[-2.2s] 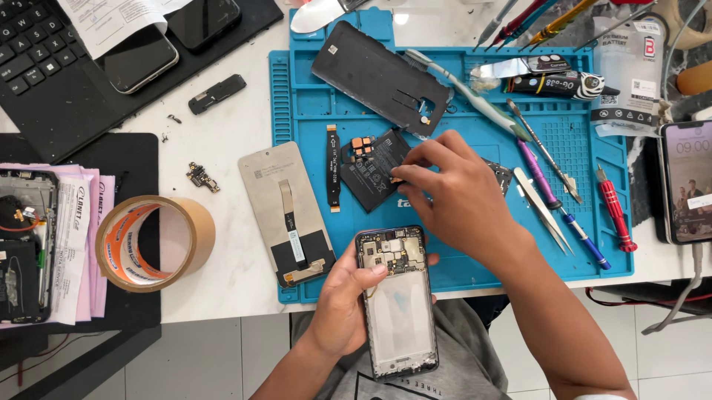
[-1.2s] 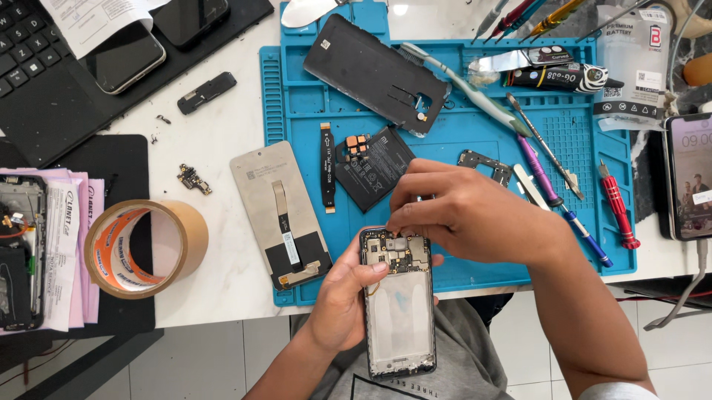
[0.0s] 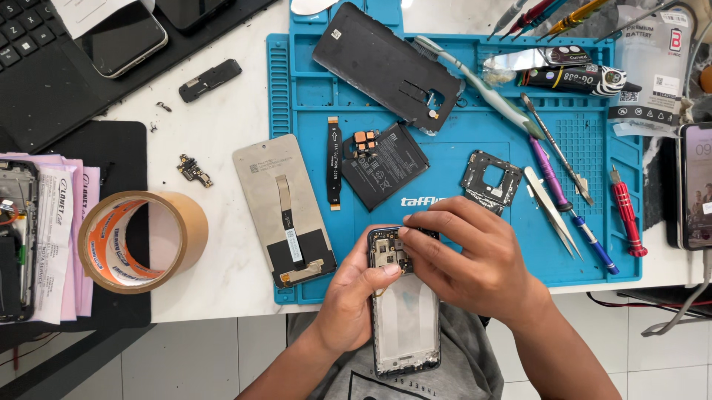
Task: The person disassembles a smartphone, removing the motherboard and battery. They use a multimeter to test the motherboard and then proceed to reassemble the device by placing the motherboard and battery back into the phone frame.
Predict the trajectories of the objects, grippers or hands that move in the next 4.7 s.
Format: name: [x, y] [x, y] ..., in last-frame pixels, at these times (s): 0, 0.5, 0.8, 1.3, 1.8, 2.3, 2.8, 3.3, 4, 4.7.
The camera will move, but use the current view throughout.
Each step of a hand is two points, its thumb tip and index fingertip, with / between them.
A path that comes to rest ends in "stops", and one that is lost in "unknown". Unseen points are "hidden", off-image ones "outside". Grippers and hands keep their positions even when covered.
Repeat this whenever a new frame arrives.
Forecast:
small front camera module: hidden hidden hidden hidden hidden [412, 247] [407, 242] [402, 237] [391, 223] [377, 227]
left hand: [393, 264]/[405, 237] [397, 268]/[404, 238] [402, 262]/[411, 236] [406, 265]/[412, 235] [406, 266]/[402, 216] [406, 269]/[401, 213] [409, 270]/[405, 216] [399, 264]/[398, 213] [361, 261]/[395, 208] [347, 256]/[379, 212]
right hand: [410, 242]/[406, 235] [409, 254]/[397, 240] [408, 264]/[402, 246] [431, 260]/[407, 248] [411, 243]/[409, 235] [418, 247]/[411, 233] [413, 248]/[414, 241] [444, 245]/[430, 210] [439, 289]/[446, 251] [464, 190]/[467, 176]

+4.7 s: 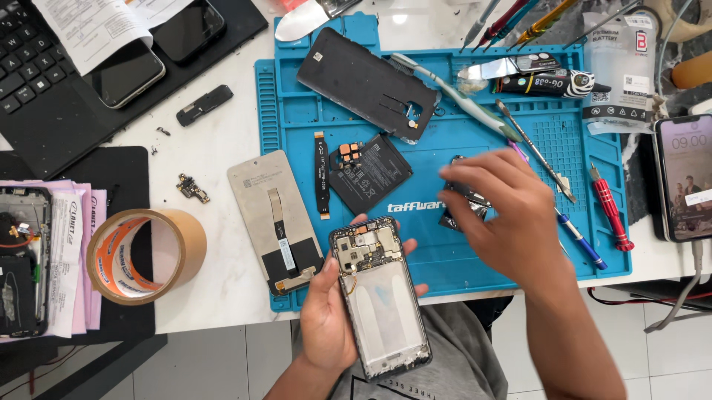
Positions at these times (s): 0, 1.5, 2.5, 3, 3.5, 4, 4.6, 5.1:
smartphone frame with motherboard: [380, 298] [423, 273] [428, 274] [426, 275] [423, 277] [426, 276] [434, 283] [439, 284]
small front camera module: [362, 229] [418, 205] [423, 208] [425, 210] [423, 210] [429, 215] [438, 222] [443, 234]
black and copper rear camera module: [349, 153] [433, 214] [426, 215] [442, 235] [433, 231] [431, 227] [443, 234] [445, 248]
left hand: [333, 257]/[364, 215] [381, 225]/[415, 199] [395, 231]/[423, 203] [397, 232]/[427, 211] [395, 234]/[412, 205] [399, 233]/[423, 205] [434, 244]/[442, 222] [439, 249]/[439, 249]
right hand: [441, 189]/[442, 176] [444, 235]/[435, 232] [445, 230]/[424, 213] [446, 237]/[470, 241] [440, 236]/[437, 224] [437, 220]/[436, 211] [450, 230]/[456, 225] [455, 250]/[480, 226]

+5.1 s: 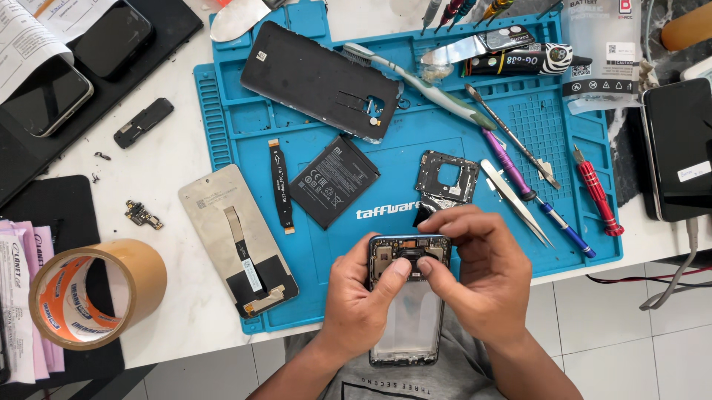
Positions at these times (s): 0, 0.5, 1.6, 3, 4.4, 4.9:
smartphone frame with motherboard: [407, 299] [407, 301] [405, 296] [421, 313] [436, 334] [416, 313]
small front camera module: [409, 243] [410, 250] [407, 272] hidden hidden [405, 247]
black and copper rear camera module: [411, 260] [411, 266] [407, 285] [425, 297] hidden [411, 267]
left hand: [405, 260]/[408, 258] [394, 264]/[400, 276] [389, 278]/[394, 286] [412, 310]/[416, 286] [432, 338]/[437, 303] [401, 315]/[390, 227]
right hand: [422, 260]/[446, 234] [419, 267]/[443, 233] [411, 286]/[434, 258] [431, 301]/[456, 268] [441, 323]/[442, 308] [434, 290]/[441, 235]

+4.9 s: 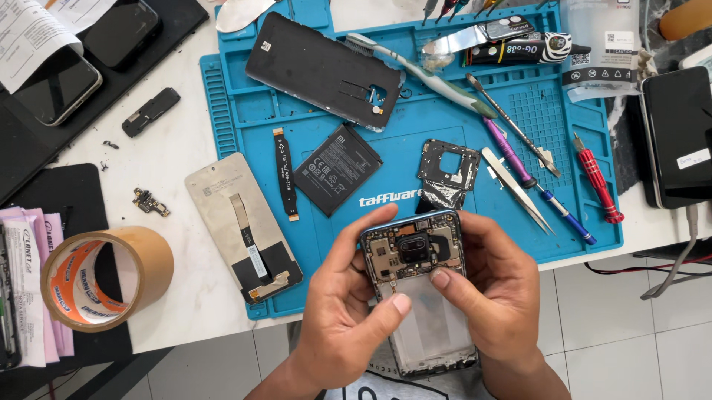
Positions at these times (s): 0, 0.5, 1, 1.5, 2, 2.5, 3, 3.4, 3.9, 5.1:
smartphone frame with motherboard: [418, 293] [413, 295] [409, 291] [418, 288] [414, 286] [414, 286] [415, 288] [412, 291] [419, 287] [405, 283]
small front camera module: [407, 230] [403, 237] [401, 235] [422, 251] [417, 246] [418, 251] [417, 254] [413, 258] hidden [393, 226]
black and copper rear camera module: [413, 249] [407, 256] [406, 253] [425, 268] [421, 263] [421, 266] [420, 269] [416, 272] [423, 277] [399, 243]
left hand: [404, 292]/[393, 210] [407, 281]/[396, 222] [404, 267]/[396, 223] [415, 285]/[408, 228] [411, 279]/[404, 225] [412, 282]/[404, 227] [412, 284]/[404, 230] [409, 288]/[409, 243] [413, 289]/[415, 249] [398, 263]/[383, 207]
right hand: [435, 272]/[442, 219] [429, 279]/[443, 227] [420, 276]/[432, 225] [428, 275]/[436, 231] [424, 270]/[433, 223] [433, 270]/[440, 231] [431, 272]/[441, 234] [429, 276]/[439, 238] [440, 279]/[452, 249] [434, 281]/[444, 229]

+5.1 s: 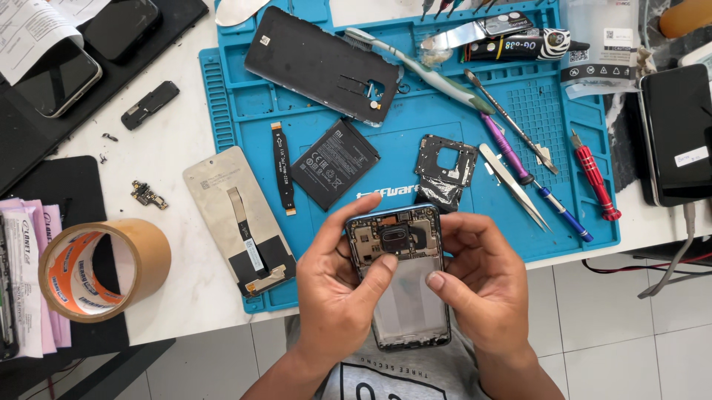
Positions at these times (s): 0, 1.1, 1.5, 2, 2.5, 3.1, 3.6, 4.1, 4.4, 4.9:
smartphone frame with motherboard: [400, 277] [411, 295] [408, 295] [399, 261] [372, 254] [383, 259] [395, 262] stops
small front camera module: [389, 220] [409, 255] [400, 241] [371, 188] [353, 183] [378, 189] [394, 202] stops
black and copper rear camera module: [395, 237] [411, 270] [406, 259] [379, 205] [359, 199] [382, 206] [397, 219] stops
left hand: [393, 256]/[380, 200] [406, 273]/[404, 260] [399, 259]/[396, 248] [361, 239]/[367, 195] [320, 232]/[358, 190] [360, 233]/[387, 194] [384, 243]/[391, 206] [382, 242]/[390, 206] [385, 243]/[392, 211] [377, 247]/[391, 211]
right hand: [430, 275]/[440, 224] [437, 280]/[449, 253] [436, 278]/[441, 244] [434, 267]/[434, 228] [454, 218]/[459, 198] [434, 195]/[444, 161] [415, 231]/[424, 186] [405, 240]/[424, 187] [411, 241]/[427, 189] [414, 243]/[430, 190]

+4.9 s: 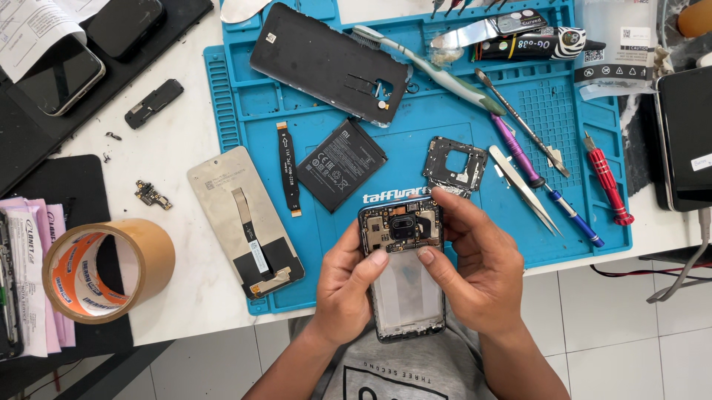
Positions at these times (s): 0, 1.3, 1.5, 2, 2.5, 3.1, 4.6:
smartphone frame with motherboard: [404, 268] [402, 270] [404, 266] [409, 262] [407, 259] [406, 258] [396, 249]
small front camera module: [398, 210] [395, 207] [399, 205] [401, 209] [402, 209] [401, 211] [365, 183]
black and copper rear camera module: [402, 227] [398, 225] [404, 222] [407, 225] [406, 225] [407, 226] [374, 199]
left hand: [385, 252]/[399, 216] [386, 244]/[390, 214] [390, 260]/[392, 209] [392, 257]/[395, 213] [390, 256]/[397, 212] [389, 256]/[398, 215] [364, 248]/[363, 192]
right hand: [422, 248]/[439, 194] [421, 250]/[438, 194] [417, 247]/[439, 189] [402, 253]/[440, 188] [401, 247]/[436, 187] [396, 243]/[430, 192] [434, 270]/[445, 217]

